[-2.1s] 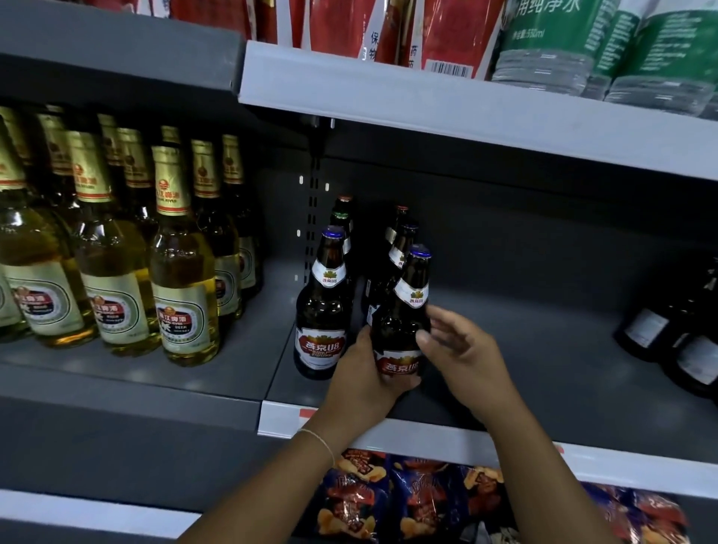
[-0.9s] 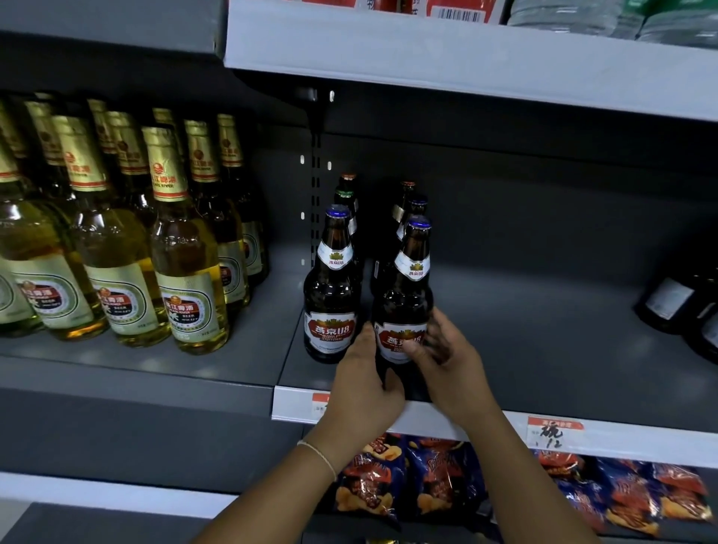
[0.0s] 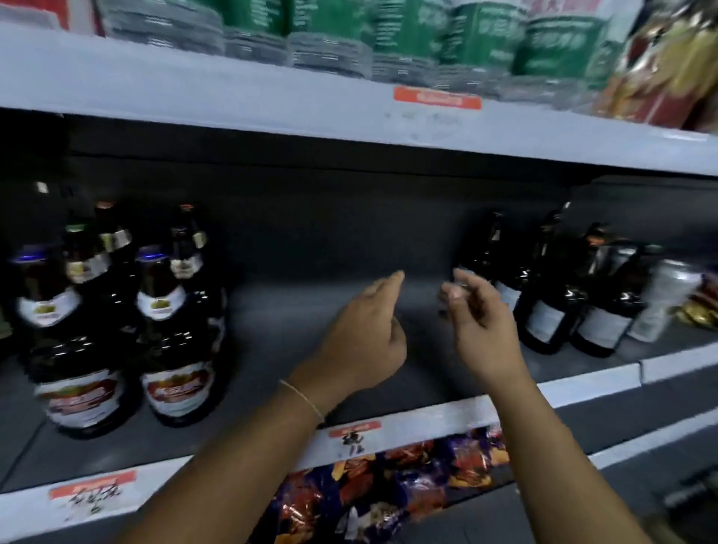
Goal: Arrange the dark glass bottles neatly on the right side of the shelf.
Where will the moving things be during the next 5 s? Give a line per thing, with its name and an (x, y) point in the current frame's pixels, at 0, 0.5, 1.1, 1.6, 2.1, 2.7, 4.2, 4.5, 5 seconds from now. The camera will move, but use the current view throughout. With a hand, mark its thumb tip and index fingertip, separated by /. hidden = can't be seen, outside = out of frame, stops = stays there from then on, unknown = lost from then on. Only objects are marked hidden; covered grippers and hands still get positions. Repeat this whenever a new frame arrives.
dark beer bottle with orange cap: (561, 297) (561, 297) (568, 300) (492, 303) (338, 296) (287, 276) (262, 271) (261, 272) (263, 263)
left hand: (394, 314)/(397, 265) (528, 305)/(529, 265) (534, 315)/(529, 280) (512, 345)/(477, 289) (360, 340)/(329, 304) (303, 319)/(284, 289) (272, 324)/(265, 290) (276, 327)/(266, 294) (385, 283)/(383, 257)
right hand: (452, 292)/(452, 274) (572, 269)/(586, 252) (560, 270)/(567, 259) (475, 260)/(508, 275) (322, 254)/(350, 259) (283, 294)/(285, 267) (265, 299)/(275, 282) (265, 296)/(280, 281) (430, 251)/(434, 241)

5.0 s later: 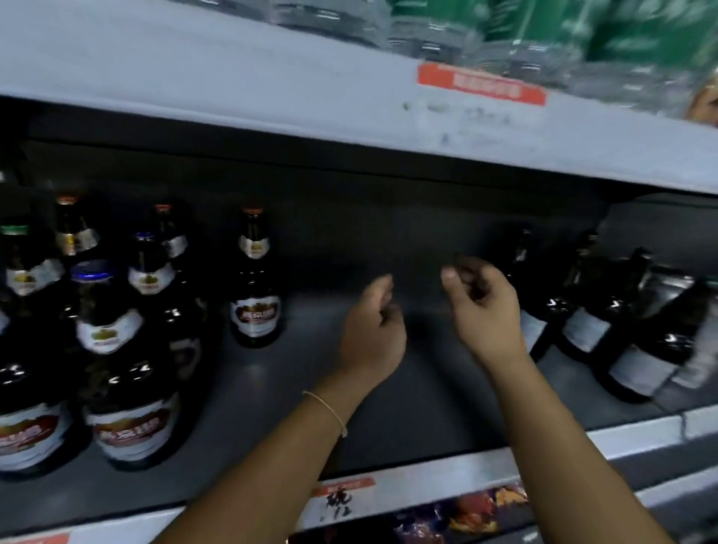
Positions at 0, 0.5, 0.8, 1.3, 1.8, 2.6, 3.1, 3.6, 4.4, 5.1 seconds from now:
dark beer bottle with red cap: (544, 312) (544, 312) (533, 310) (483, 329) (336, 325) (264, 327) (253, 323) (252, 321) (245, 321) (238, 319)
left hand: (389, 309)/(389, 276) (521, 322)/(516, 288) (523, 333)/(528, 301) (517, 382)/(476, 327) (362, 382)/(324, 333) (279, 379)/(250, 333) (238, 416)/(246, 358) (235, 410)/(235, 349) (240, 422)/(251, 382) (462, 314)/(465, 268)
right hand: (446, 274)/(451, 262) (563, 292)/(579, 267) (543, 287)/(546, 277) (482, 285)/(518, 286) (328, 312)/(349, 276) (247, 363)/(257, 300) (244, 369)/(269, 302) (250, 376)/(271, 320) (257, 355)/(279, 318) (508, 283)/(510, 268)

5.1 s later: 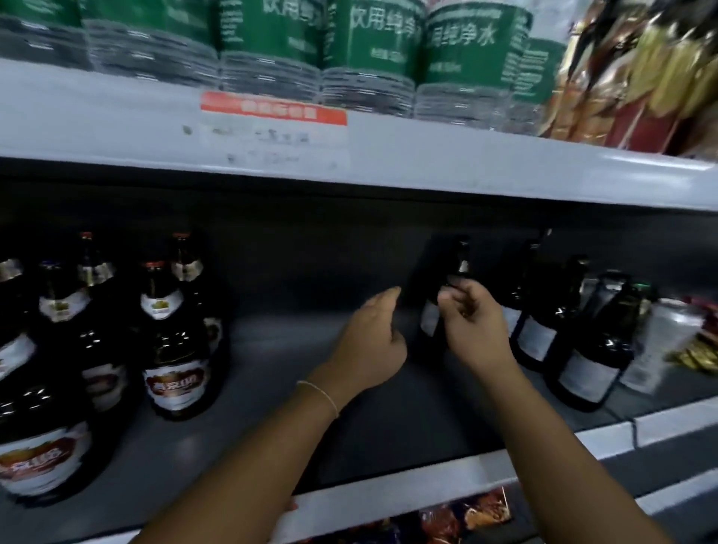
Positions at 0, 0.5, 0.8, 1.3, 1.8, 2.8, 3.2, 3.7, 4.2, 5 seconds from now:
dark beer bottle with blue cap: (445, 292) (444, 297) (440, 301) (409, 308) (306, 337) (172, 391) (172, 395) (174, 391) (169, 388) (160, 390)
left hand: (391, 327)/(396, 282) (436, 324)/(436, 294) (425, 329)/(423, 302) (432, 365)/(400, 326) (330, 403)/(292, 359) (185, 467)/(148, 403) (170, 472)/(149, 417) (136, 481)/(126, 428) (95, 493)/(108, 428) (92, 496)/(113, 428)
right hand: (441, 295)/(445, 280) (448, 275)/(451, 279) (435, 291)/(442, 278) (399, 290)/(416, 300) (280, 325)/(306, 316) (124, 445)/(142, 374) (124, 443)/(145, 369) (154, 461)/(178, 381) (149, 468)/(179, 405) (130, 478)/(172, 413)

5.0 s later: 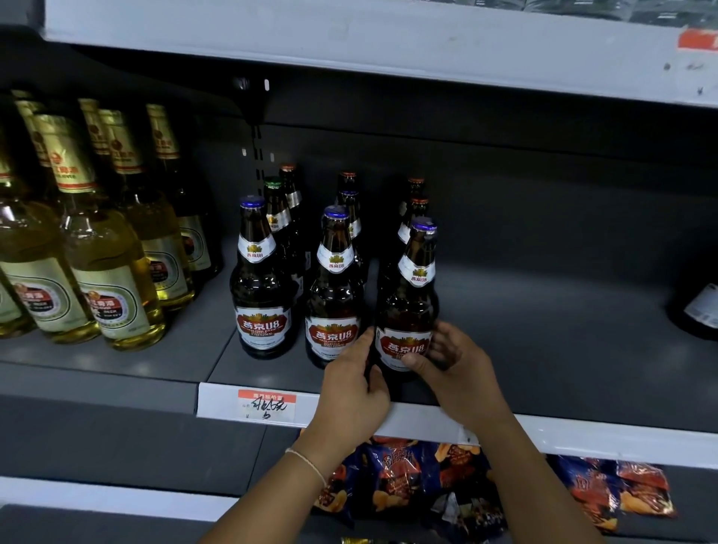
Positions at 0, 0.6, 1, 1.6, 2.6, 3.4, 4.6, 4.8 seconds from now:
dark beer bottle with green cap: outside outside outside outside outside (708, 292) (486, 258) (478, 255)
left hand: (375, 369)/(373, 326) (375, 369)/(375, 326) (378, 376)/(389, 357) (605, 342)/(601, 308) outside (674, 352)/(627, 304) (481, 315)/(455, 278) (469, 320)/(452, 286)
right hand: (403, 363)/(416, 325) (400, 372)/(417, 325) (398, 369)/(415, 324) (637, 329)/(634, 312) outside (653, 301)/(671, 290) (465, 241)/(483, 251) (457, 234)/(467, 236)

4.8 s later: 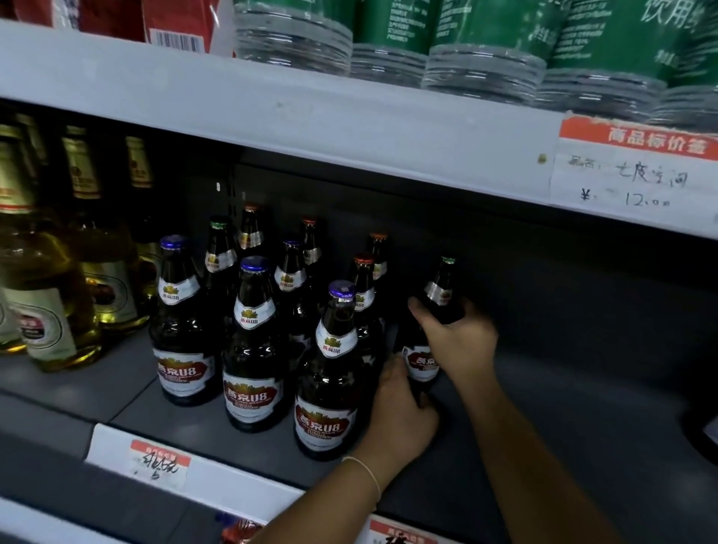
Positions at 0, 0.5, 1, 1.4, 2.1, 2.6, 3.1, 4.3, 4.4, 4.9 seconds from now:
dark beer bottle with green cap: (429, 328) (429, 318) (426, 316) (427, 315) (426, 317) (425, 315) (403, 321) stops
dark beer bottle with dark blue cap: (294, 306) (294, 306) (294, 306) (294, 306) (294, 306) (294, 306) (294, 306) hidden hidden (290, 282)
left hand: (419, 399)/(410, 355) (414, 404)/(413, 347) (416, 406)/(398, 351) (407, 405)/(409, 356) (411, 401)/(416, 350) (419, 403)/(426, 368) (319, 340)/(359, 316) (236, 208)/(253, 194) (264, 214)/(275, 213) (302, 258)/(303, 253)
right hand: (415, 299)/(430, 302) (422, 347)/(434, 329) (417, 344)/(430, 328) (415, 348)/(440, 329) (404, 350)/(427, 337) (414, 338)/(439, 326) (394, 283)/(400, 265) (281, 214)/(284, 200) (305, 209)/(304, 214) (312, 229)/(314, 225)

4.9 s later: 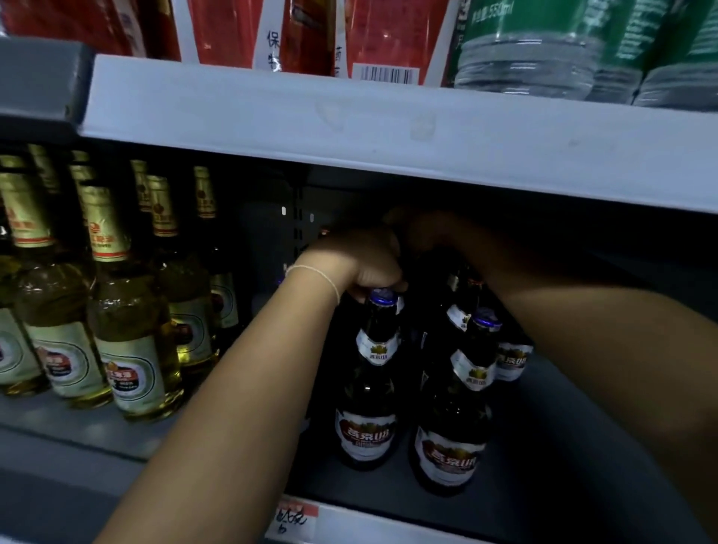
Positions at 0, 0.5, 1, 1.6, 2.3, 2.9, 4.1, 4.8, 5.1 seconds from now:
dark beer bottle with orange cap: (450, 286) (450, 286) (450, 286) (457, 286) (464, 291) hidden hidden (454, 295) (454, 295)
dark beer bottle with dark blue cap: (396, 308) (399, 309) (402, 315) (403, 315) (403, 315) (403, 320) (410, 333) stops
dark beer bottle with red cap: (404, 275) (409, 276) (415, 278) (423, 285) (429, 301) (410, 280) stops
left hand: (406, 283)/(400, 276) (411, 281)/(408, 271) (413, 285)/(411, 278) (447, 259)/(438, 241) (475, 280)/(471, 269) (410, 285)/(406, 277) (424, 288)/(422, 272) (396, 428)/(347, 342) (397, 445)/(353, 370)
right hand: (400, 249)/(395, 244) (404, 248)/(404, 249) (413, 251)/(413, 256) (459, 243)/(461, 244) (484, 243)/(477, 232) (450, 320)/(456, 309) (454, 310)/(453, 298) (433, 455)/(469, 369) (423, 476)/(460, 404)

